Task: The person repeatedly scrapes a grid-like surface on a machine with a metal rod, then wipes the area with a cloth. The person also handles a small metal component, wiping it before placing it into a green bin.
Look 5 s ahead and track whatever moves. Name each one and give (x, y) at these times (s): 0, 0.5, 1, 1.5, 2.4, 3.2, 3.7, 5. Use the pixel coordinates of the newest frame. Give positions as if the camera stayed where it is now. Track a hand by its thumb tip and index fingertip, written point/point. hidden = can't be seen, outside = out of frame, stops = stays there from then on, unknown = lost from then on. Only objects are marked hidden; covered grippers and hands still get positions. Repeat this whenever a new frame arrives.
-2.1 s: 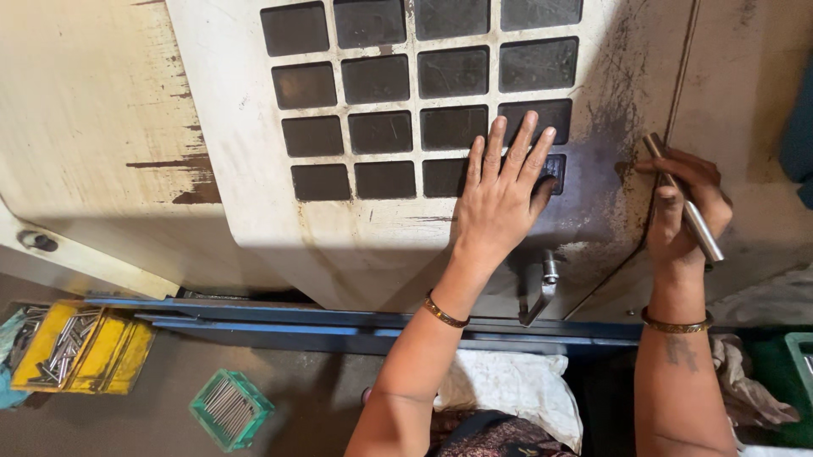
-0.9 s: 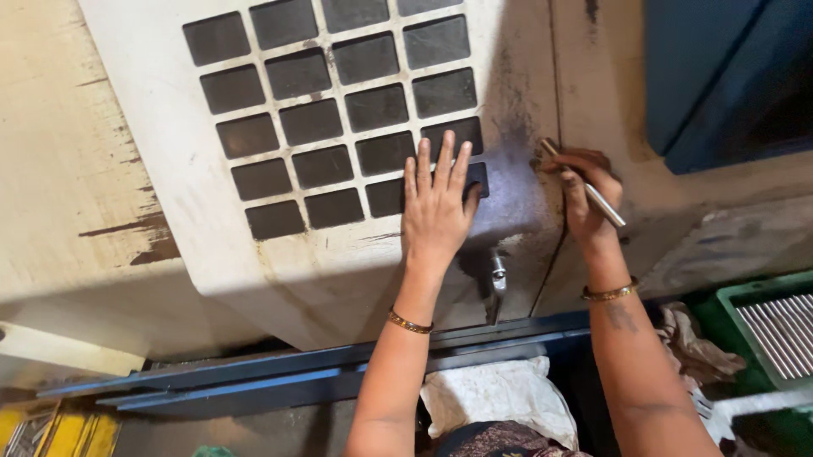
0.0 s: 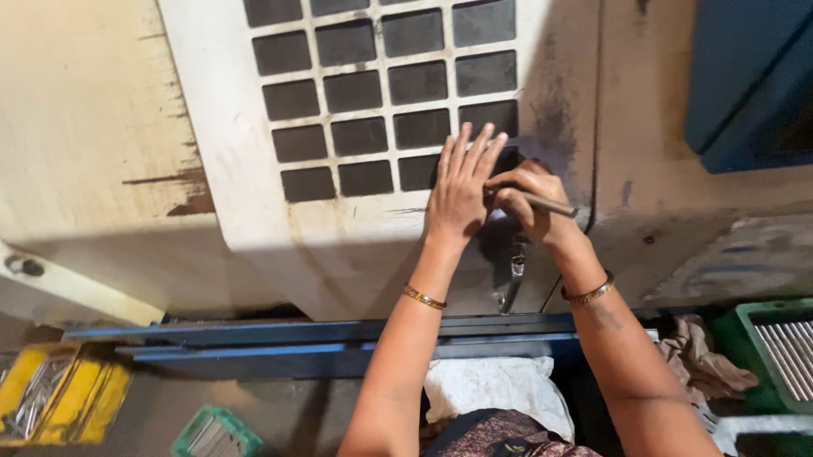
steel rod: (533, 201) (518, 180) (487, 183) (509, 192) (549, 188) (554, 177) (551, 188) (631, 164)
left hand: (497, 177)/(499, 134) (500, 180)/(497, 139) (477, 165)/(487, 137) (490, 169)/(498, 145) (492, 183)/(504, 145) (495, 174)/(490, 162) (497, 174)/(490, 171) (513, 262)/(551, 232)
right hand: (500, 190)/(495, 182) (487, 183)/(493, 173) (498, 157)/(527, 113) (497, 166)/(515, 119) (537, 194)/(531, 176) (553, 186)/(551, 171) (526, 191)/(523, 165) (614, 159)/(613, 136)

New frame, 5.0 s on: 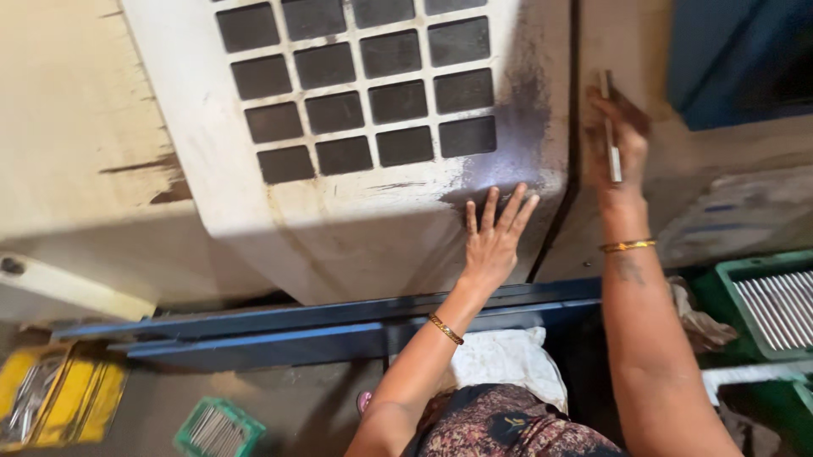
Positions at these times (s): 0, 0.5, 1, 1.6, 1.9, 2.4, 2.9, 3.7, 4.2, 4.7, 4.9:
white sliding machine door with grid window: (362, 84) (252, 104) (155, 119) (126, 160) stops
steel rod: (610, 127) (606, 129) (590, 104) (400, 156) (382, 149) (402, 124) (387, 128) (374, 130) stops
machined steel rod: hidden hidden (380, 134) (380, 134) (380, 134) (403, 151) (398, 148) (385, 155) stops
left hand: (500, 233)/(535, 200) (421, 246)/(434, 211) (348, 138)/(316, 101) (304, 145)/(270, 110) (300, 144)/(267, 111) (304, 141)/(270, 105) (304, 140)/(270, 104) (309, 146)/(275, 120) (309, 143)/(272, 110) (305, 143)/(269, 108) (300, 143)/(263, 108)
right hand: (593, 123)/(592, 100) (593, 113)/(597, 100) (632, 116)/(588, 100) (408, 130)/(399, 129) (379, 117)/(369, 116) (435, 106)/(410, 122) (392, 119)/(391, 137) (366, 160)/(398, 124) stops

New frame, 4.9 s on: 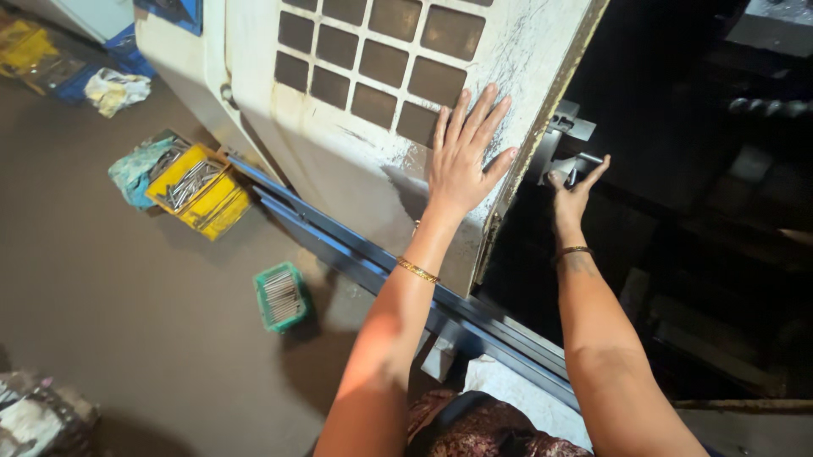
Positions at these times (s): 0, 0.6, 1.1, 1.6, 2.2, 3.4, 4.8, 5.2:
white sliding machine door with grid window: (361, 34) (361, 34) outside (412, 3) (441, 9) (620, 110) (597, 140) (597, 140)
machined steel rod: (572, 176) (575, 214) (782, 353) outside outside outside outside outside
left hand: (516, 150)/(505, 99) (452, 220)/(447, 180) (424, 242)/(421, 239) (428, 241)/(423, 238) (491, 286)/(482, 275) (643, 374)/(643, 355) outside outside
right hand: (549, 173)/(614, 153) (556, 212)/(587, 200) (745, 336)/(758, 318) outside outside outside outside outside

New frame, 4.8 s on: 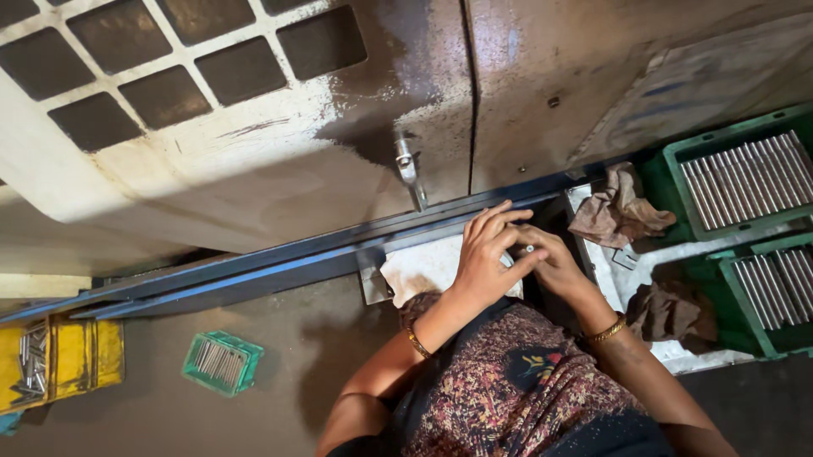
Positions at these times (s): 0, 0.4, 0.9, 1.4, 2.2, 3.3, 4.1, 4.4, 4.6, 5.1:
machined steel rod: (528, 250) (533, 241) (561, 240) (585, 240) (521, 243) (516, 244) (509, 239) (525, 247) (533, 228) (591, 235)
small metal gauge: hidden hidden hidden (505, 240) (496, 240) (509, 240) (504, 238) (495, 229) (504, 235) (526, 242)
left hand: (541, 257)/(529, 242) (521, 233)/(526, 230) (528, 239)/(534, 237) (525, 243)/(529, 240) (495, 209)/(495, 231) (510, 209)/(512, 232) (501, 207)/(503, 232) (491, 203)/(495, 223) (495, 213)/(504, 227) (539, 246)/(541, 228)
right hand: (518, 251)/(511, 238) (531, 251)/(529, 241) (622, 259)/(628, 258) (576, 252)/(586, 244) (531, 253)/(525, 241) (526, 254)/(524, 251) (513, 249)/(517, 233) (523, 257)/(520, 246) (529, 248)/(535, 235) (576, 243)/(585, 241)

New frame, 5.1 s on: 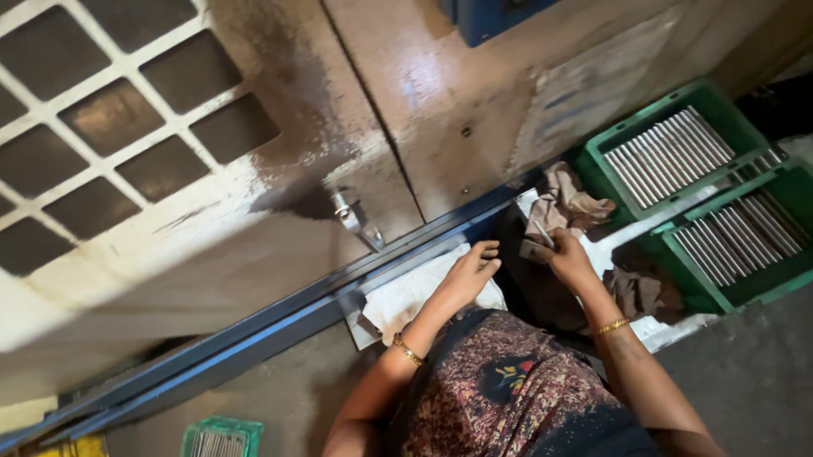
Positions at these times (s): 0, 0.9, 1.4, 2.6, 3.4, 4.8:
machined steel rod: (546, 237) (646, 195) (712, 118) (713, 126) hidden hidden
light brown rag: (565, 206) (565, 206) (565, 206) (565, 206) (553, 215) (586, 204)
left hand: (498, 261)/(496, 243) (604, 235)/(619, 218) (603, 235)/(632, 193) (598, 242)/(631, 192) (533, 261)/(538, 243) (575, 177)/(581, 195)
right hand: (535, 248)/(543, 244) (636, 191)/(636, 182) (713, 122)/(712, 105) (683, 142)/(698, 110) (536, 218)/(555, 213) (584, 230)/(580, 216)

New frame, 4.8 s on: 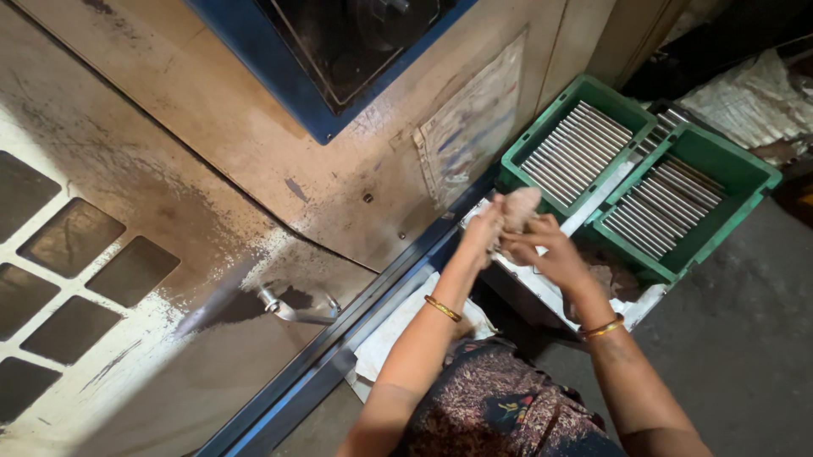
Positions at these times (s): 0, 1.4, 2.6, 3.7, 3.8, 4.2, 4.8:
light brown rag: (516, 218) (481, 211) stops
dark brown rag: (607, 279) (557, 247) (548, 237) (537, 220) (541, 220) (524, 231) (505, 208)
steel rod: hidden hidden hidden (647, 210) (632, 196) (533, 251) (526, 251)
left hand: (499, 196)/(511, 209) (533, 231)/(552, 242) (521, 234)/(530, 231) (508, 225)/(514, 213) (512, 226)/(517, 210) (538, 218)/(534, 204) (502, 190)/(494, 179)
right hand: (516, 246)/(509, 234) (629, 219)/(616, 212) (656, 227)/(665, 220) (662, 217)/(661, 226) (653, 222)/(645, 229) (533, 254)/(534, 249) (541, 279)/(541, 289)

